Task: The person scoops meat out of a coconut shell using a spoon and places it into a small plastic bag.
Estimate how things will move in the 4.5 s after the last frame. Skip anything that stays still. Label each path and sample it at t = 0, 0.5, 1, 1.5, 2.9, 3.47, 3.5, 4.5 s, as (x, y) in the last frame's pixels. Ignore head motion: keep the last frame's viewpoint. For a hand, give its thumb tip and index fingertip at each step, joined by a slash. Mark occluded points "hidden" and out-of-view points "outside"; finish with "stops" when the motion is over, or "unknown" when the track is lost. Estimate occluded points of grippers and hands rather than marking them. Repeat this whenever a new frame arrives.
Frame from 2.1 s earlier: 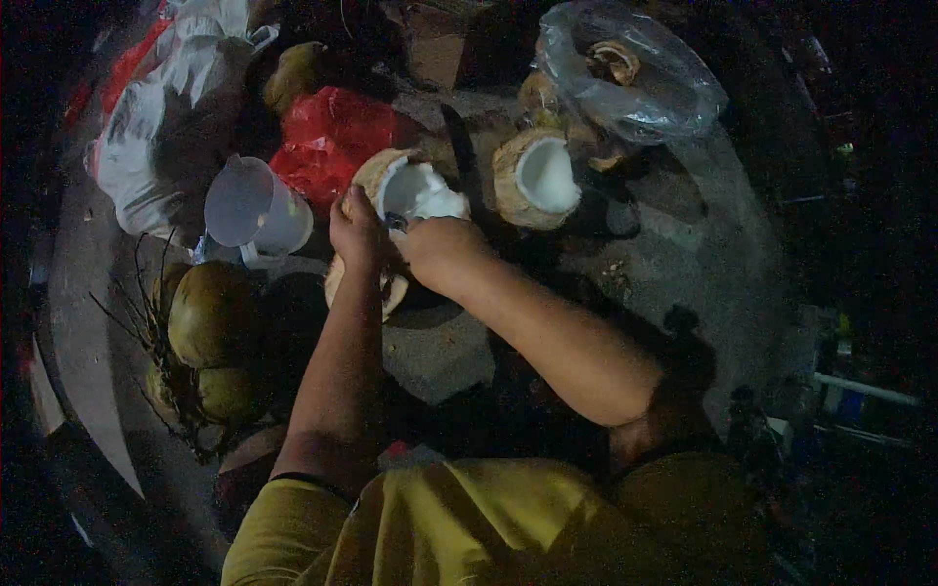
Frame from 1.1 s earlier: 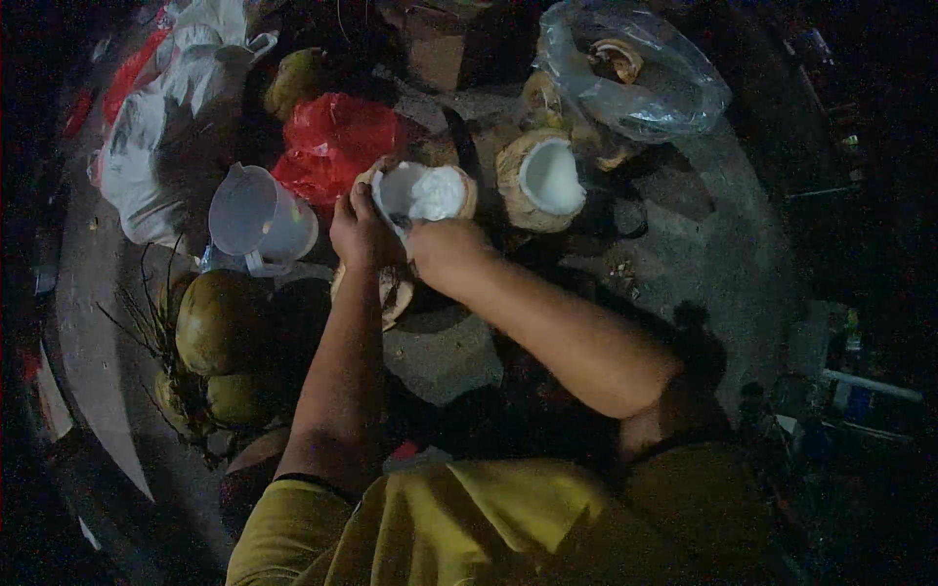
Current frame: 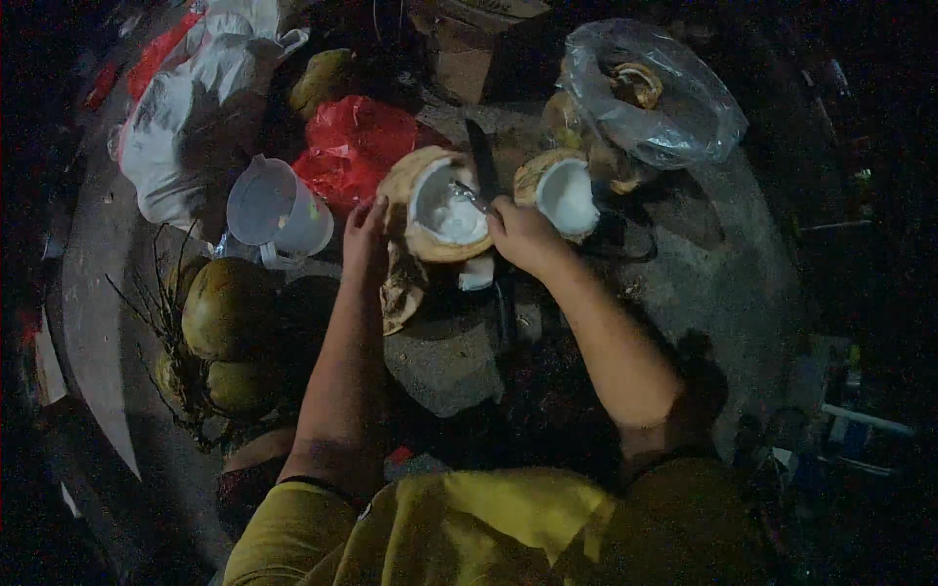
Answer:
opened coconut half: (437, 205) (445, 200) (440, 167) (226, 129) (227, 178) (230, 170) (229, 169) (218, 175)
metal spoon: (475, 199) (563, 171) (662, 146) (246, 119) (258, 189) (255, 181) (260, 181) (266, 192)
left hand: (385, 204)/(375, 196) (412, 198)/(399, 196) (393, 164)/(406, 158) (171, 145)/(192, 135) (206, 187)/(186, 170) (212, 187)/(185, 163) (212, 187)/(185, 163) (203, 193)/(173, 170)
right hand: (492, 217)/(499, 207) (577, 211)/(561, 188) (675, 212)/(630, 212) (310, 137)/(299, 103) (292, 185)/(287, 172) (287, 182)/(284, 174) (287, 186)/(284, 179) (300, 191)/(301, 187)

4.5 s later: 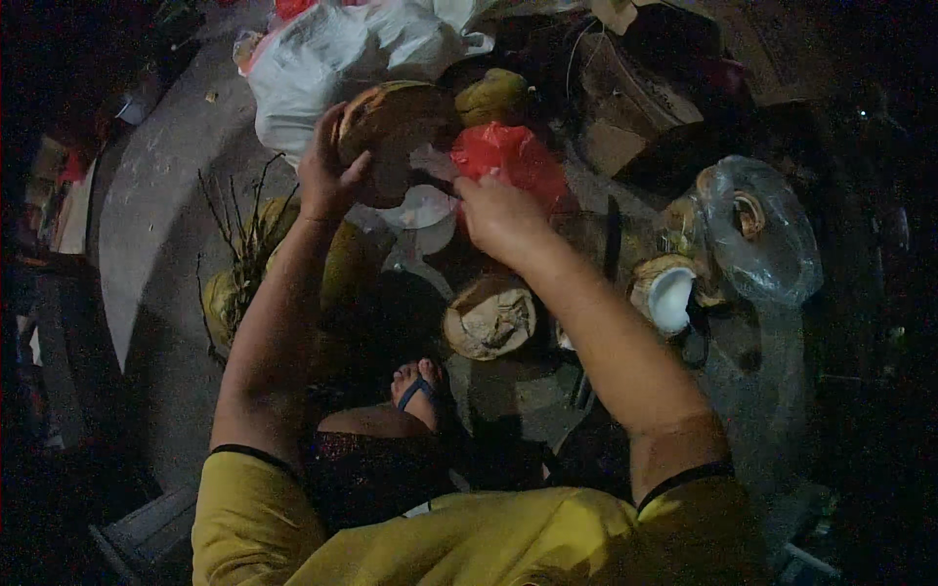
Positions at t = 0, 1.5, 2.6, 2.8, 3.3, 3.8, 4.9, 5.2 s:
opened coconut half: (393, 141) (557, 239) (557, 255) (556, 257) (556, 259) (555, 266) (558, 257) (569, 263)
metal spoon: (437, 183) (617, 294) (561, 299) (551, 300) (588, 274) hidden (562, 269) (569, 293)
left hand: (368, 149)/(344, 108) (535, 219)/(527, 212) (533, 245)/(518, 217) (534, 246)/(518, 220) (531, 248)/(515, 225) (538, 253)/(517, 229) (540, 246)/(526, 227) (544, 249)/(528, 229)
right hand: (475, 201)/(472, 196) (639, 329)/(637, 311) (579, 300)/(573, 299) (567, 314)/(565, 310) (582, 296)/(580, 293) (563, 314)/(564, 314) (572, 296)/(573, 299) (578, 312)/(574, 318)

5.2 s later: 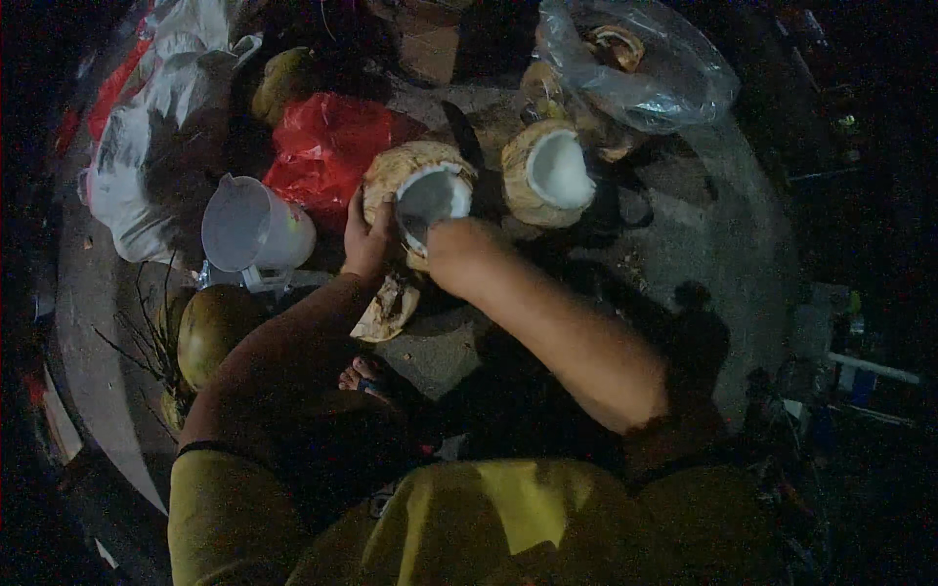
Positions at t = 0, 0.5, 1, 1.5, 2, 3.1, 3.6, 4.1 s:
metal spoon: (421, 234) (425, 238) (430, 242) (450, 203) (431, 236) (431, 231) (430, 184) (435, 225)
left hand: (383, 201)/(364, 188) (391, 197)/(373, 185) (391, 197)/(371, 184) (399, 193)/(380, 176) (387, 198)/(368, 186) (386, 187)/(366, 176) (376, 199)/(368, 180) (380, 189)/(373, 178)
right hand: (438, 251)/(443, 257) (464, 236)/(469, 242) (452, 252)/(456, 254) (470, 245)/(476, 246) (453, 244)/(462, 249) (455, 239)/(460, 238) (444, 217)/(452, 219) (446, 243)/(447, 248)

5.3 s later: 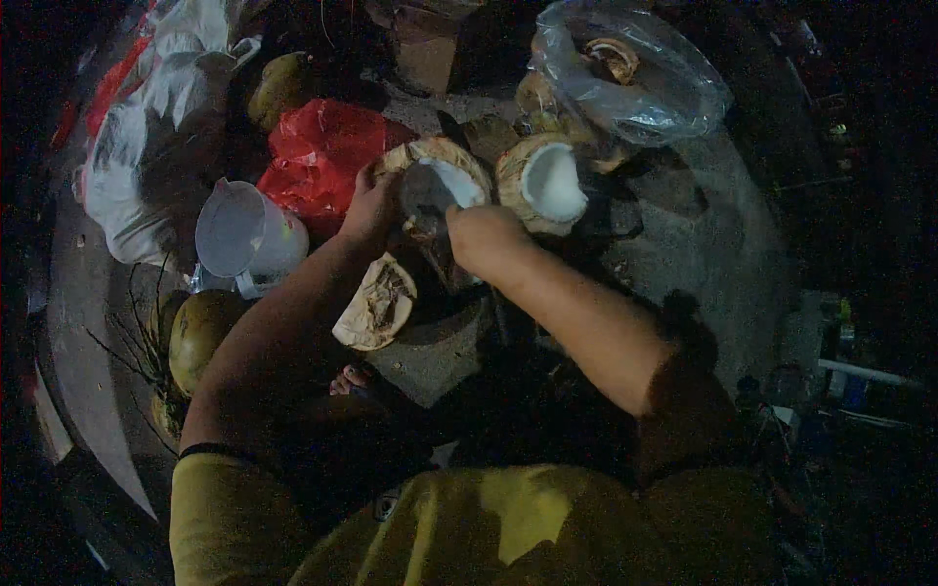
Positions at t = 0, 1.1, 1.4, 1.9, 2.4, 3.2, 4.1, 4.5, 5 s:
opened coconut half: (434, 188) (426, 184) (422, 182) (415, 187) (416, 187) (414, 189) (290, 145) (180, 186) (172, 195)
metal spoon: (434, 215) hidden hidden (418, 228) hidden hidden hidden hidden (216, 211)
left hand: (396, 175)/(383, 162) (395, 166)/(372, 145) (388, 166)/(369, 149) (374, 180)/(354, 162) (378, 187)/(357, 174) (376, 194)/(357, 181) (234, 179)/(254, 157) (149, 224)/(133, 207) (152, 228)/(127, 214)
right hand: (464, 225)/(466, 210) (452, 229)/(456, 225) (454, 220)/(454, 210) (438, 233)/(442, 231) (440, 219)/(451, 223) (432, 230)/(444, 234) (335, 166)/(343, 158) (230, 209)/(234, 194) (248, 210)/(245, 198)

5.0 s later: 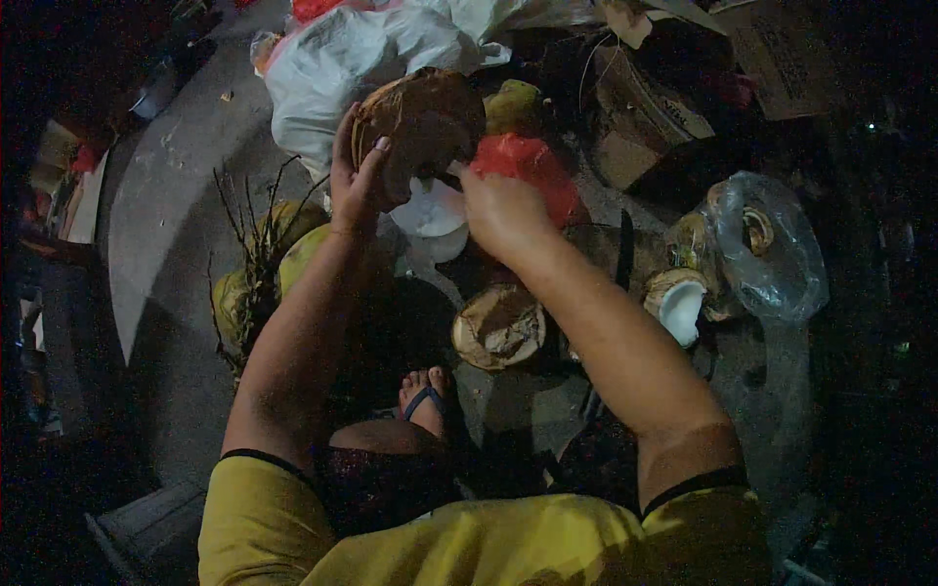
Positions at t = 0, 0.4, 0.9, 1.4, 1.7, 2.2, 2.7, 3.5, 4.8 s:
opened coconut half: (419, 132) (414, 131) (564, 216) (584, 296) (573, 287) (566, 292) (559, 304) (581, 295) (581, 289)
metal spoon: (444, 174) (439, 194) (638, 233) (608, 310) (617, 314) (604, 316) (605, 316) (586, 295) hidden
left hand: (385, 143)/(359, 110) (378, 143)/(350, 112) (515, 189)/(524, 183) (557, 287)/(568, 283) (545, 290)/(534, 278) (542, 287)/(517, 278) (551, 267)/(528, 259) (557, 265)/(547, 262) (550, 257)/(547, 259)
right hand: (476, 195)/(475, 182) (473, 217)/(481, 207) (657, 277)/(652, 260) (612, 333)/(613, 335) (625, 339)/(625, 339) (614, 336)/(611, 339) (614, 343)/(609, 342) (583, 323)/(581, 318) (575, 316)/(577, 304)

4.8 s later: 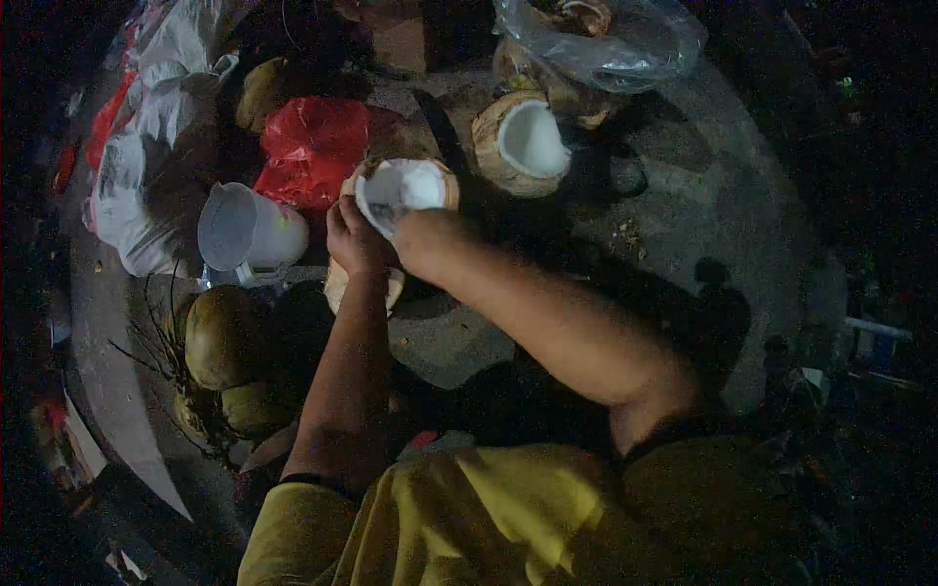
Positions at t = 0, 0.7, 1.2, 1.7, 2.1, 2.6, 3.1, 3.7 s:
opened coconut half: (400, 198) (416, 196) (405, 203) (407, 206) (410, 205) (414, 204) (418, 209) (411, 196)
metal spoon: hidden (396, 208) (394, 229) (405, 228) (414, 228) (424, 228) (432, 200) hidden
left hand: (343, 197)/(351, 197) (357, 187)/(357, 189) (350, 189)/(350, 189) (359, 180)/(354, 180) (364, 176)/(357, 174) (367, 177)/(357, 176) (357, 192)/(356, 184) (354, 194)/(372, 195)
right hand: (401, 229)/(404, 215) (420, 229)/(423, 220) (424, 243)/(425, 240) (438, 226)/(439, 225) (442, 224)/(446, 220) (461, 226)/(464, 222) (462, 218)/(470, 211) (416, 238)/(420, 228)

